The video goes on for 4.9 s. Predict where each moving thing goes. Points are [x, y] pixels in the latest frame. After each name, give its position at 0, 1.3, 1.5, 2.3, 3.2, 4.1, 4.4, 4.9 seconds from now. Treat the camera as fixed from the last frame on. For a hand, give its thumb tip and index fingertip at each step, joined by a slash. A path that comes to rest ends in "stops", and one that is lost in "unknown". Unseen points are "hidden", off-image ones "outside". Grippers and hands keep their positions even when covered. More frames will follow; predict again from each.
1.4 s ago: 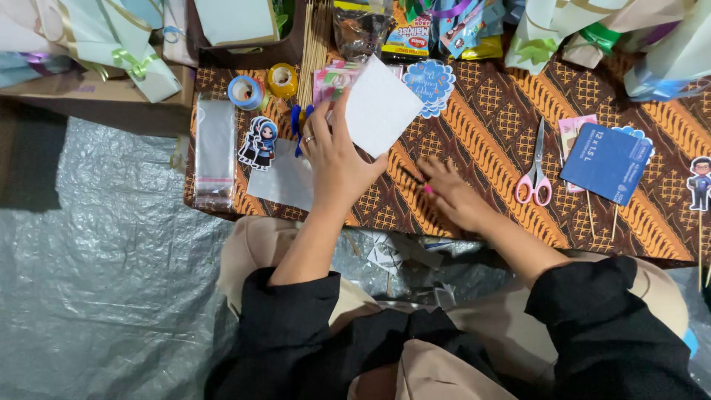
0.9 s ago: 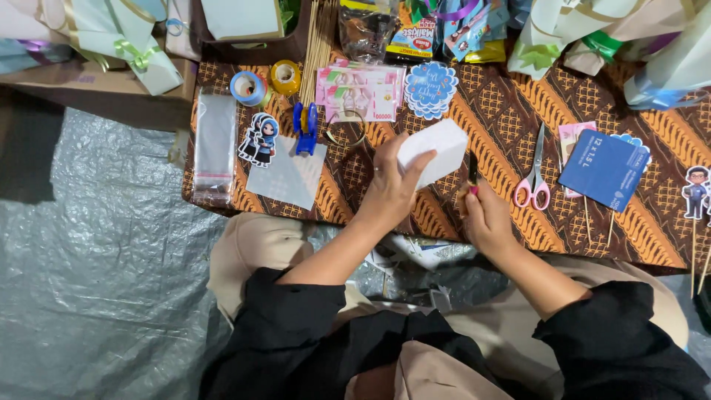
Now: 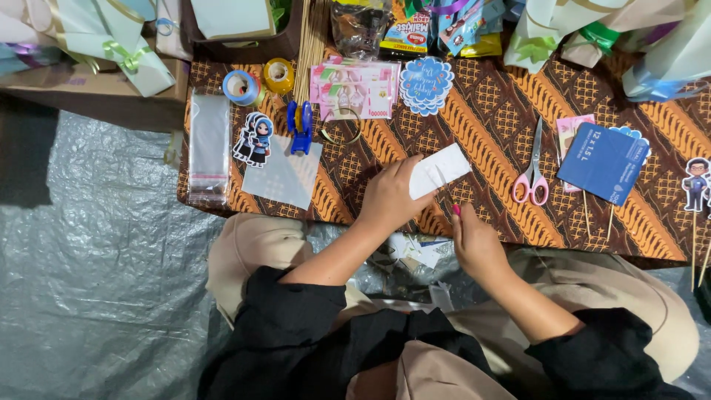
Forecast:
white foam block: [440, 171] [439, 170] [440, 171] [439, 170] [426, 144] [428, 151] [424, 181] [429, 191]
knife with pink handle: [451, 198] [447, 195] [446, 192] [443, 187] [513, 167] stops
left hand: [430, 192]/[420, 156] [429, 191]/[419, 159] [430, 191]/[420, 159] [432, 190]/[418, 160] [410, 145]/[399, 144] [397, 141]/[406, 148] [379, 167]/[400, 156] [391, 173]/[410, 168]
right hand: [454, 219]/[457, 222] [449, 219]/[457, 217] [449, 218]/[456, 216] [448, 211]/[454, 212] [501, 184]/[491, 193] stops

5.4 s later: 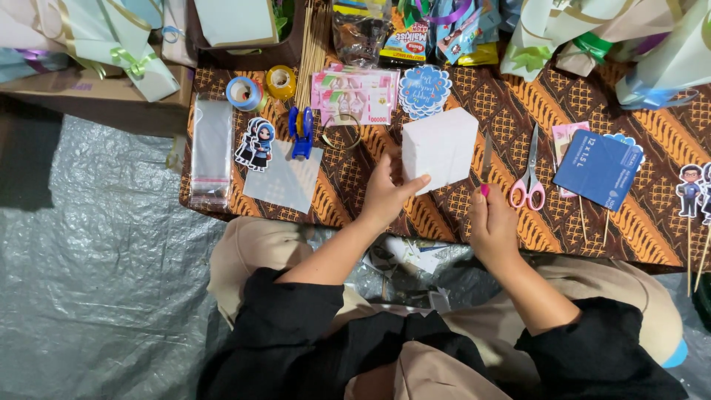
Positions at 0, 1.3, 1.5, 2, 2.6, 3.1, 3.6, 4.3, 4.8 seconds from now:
white foam block: [440, 150] [450, 181] [451, 194] [455, 209] [452, 189] [436, 169] stops
knife with pink handle: [485, 178] [529, 181] [530, 167] [532, 166] [545, 175] [448, 191] [442, 191] stops
left hand: [432, 177]/[409, 156] [437, 199]/[430, 162] [444, 211]/[444, 167] [440, 225]/[447, 181] [443, 210]/[446, 164] [426, 191]/[417, 157] stops
right hand: [479, 194]/[472, 201] [485, 193]/[503, 182] [469, 201]/[498, 177] [481, 206]/[513, 191] [486, 196]/[511, 178] [448, 207]/[455, 213] stops

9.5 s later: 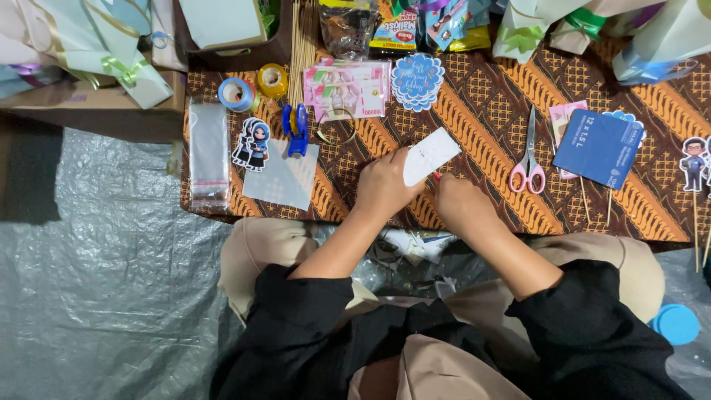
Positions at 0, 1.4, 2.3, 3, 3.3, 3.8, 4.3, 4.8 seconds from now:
right hand: [437, 190]/[447, 195] [441, 192]/[453, 196] [440, 193]/[450, 193] [442, 193]/[447, 192] [443, 190]/[448, 191] [450, 195]/[451, 196] [444, 191]/[444, 190] [453, 197]/[450, 196]

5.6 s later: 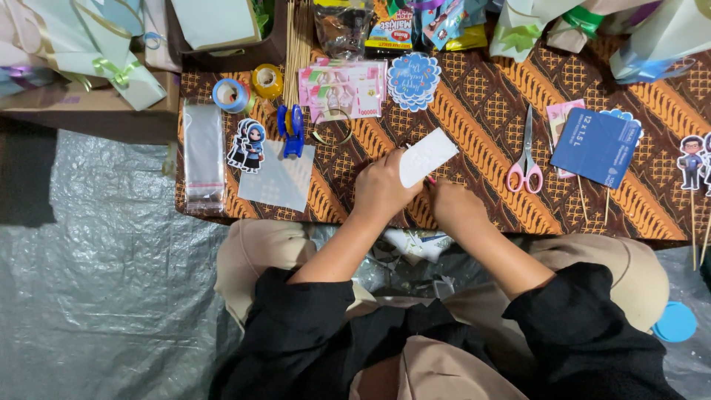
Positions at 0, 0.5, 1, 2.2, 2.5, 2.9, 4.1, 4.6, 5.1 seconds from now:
white foam block: [428, 157] [427, 156] [427, 157] [427, 156] [427, 156] [426, 156] [406, 159] [373, 159] [351, 165]
knife with pink handle: [430, 179] [431, 182] [427, 179] [427, 179] [428, 182] [428, 181] [443, 187] [444, 200] [449, 202]
left hand: [422, 178]/[400, 155] [421, 177]/[400, 156] [422, 178]/[400, 155] [423, 178]/[401, 154] [422, 177]/[400, 153] [421, 177]/[401, 154] [412, 174]/[397, 145] [379, 159]/[357, 131] [352, 161]/[351, 125]
right hand: [438, 194]/[443, 194] [439, 198]/[447, 201] [435, 191]/[437, 194] [429, 189]/[435, 192] [430, 194]/[439, 198] [430, 193]/[440, 198] [452, 203]/[463, 205] [459, 211]/[464, 201] [459, 212]/[458, 206]

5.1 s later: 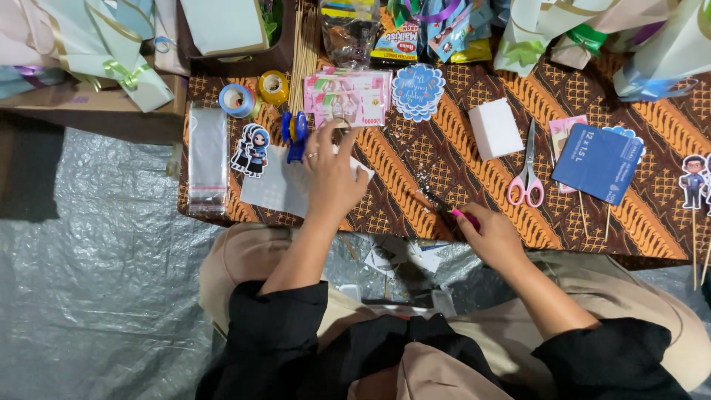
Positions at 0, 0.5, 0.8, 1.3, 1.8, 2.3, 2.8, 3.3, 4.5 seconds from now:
knife with pink handle: [452, 211] [443, 218] [449, 220] [474, 208] [472, 205] [484, 190] [496, 182] [483, 186] [483, 186]
left hand: [356, 167]/[357, 131] [437, 220]/[431, 215] [433, 220]/[424, 215] [410, 200]/[416, 199] [424, 200]/[412, 214] [424, 205]/[404, 213] [434, 208]/[441, 178] [422, 203]/[473, 203] [420, 185]/[414, 194]
right hand: [461, 221]/[461, 215] [455, 227]/[454, 217] [463, 228]/[465, 219] [489, 216]/[491, 208] [488, 215]/[489, 204] [499, 205]/[496, 191] [503, 199]/[507, 185] [429, 261]/[416, 210] [483, 214]/[498, 202]

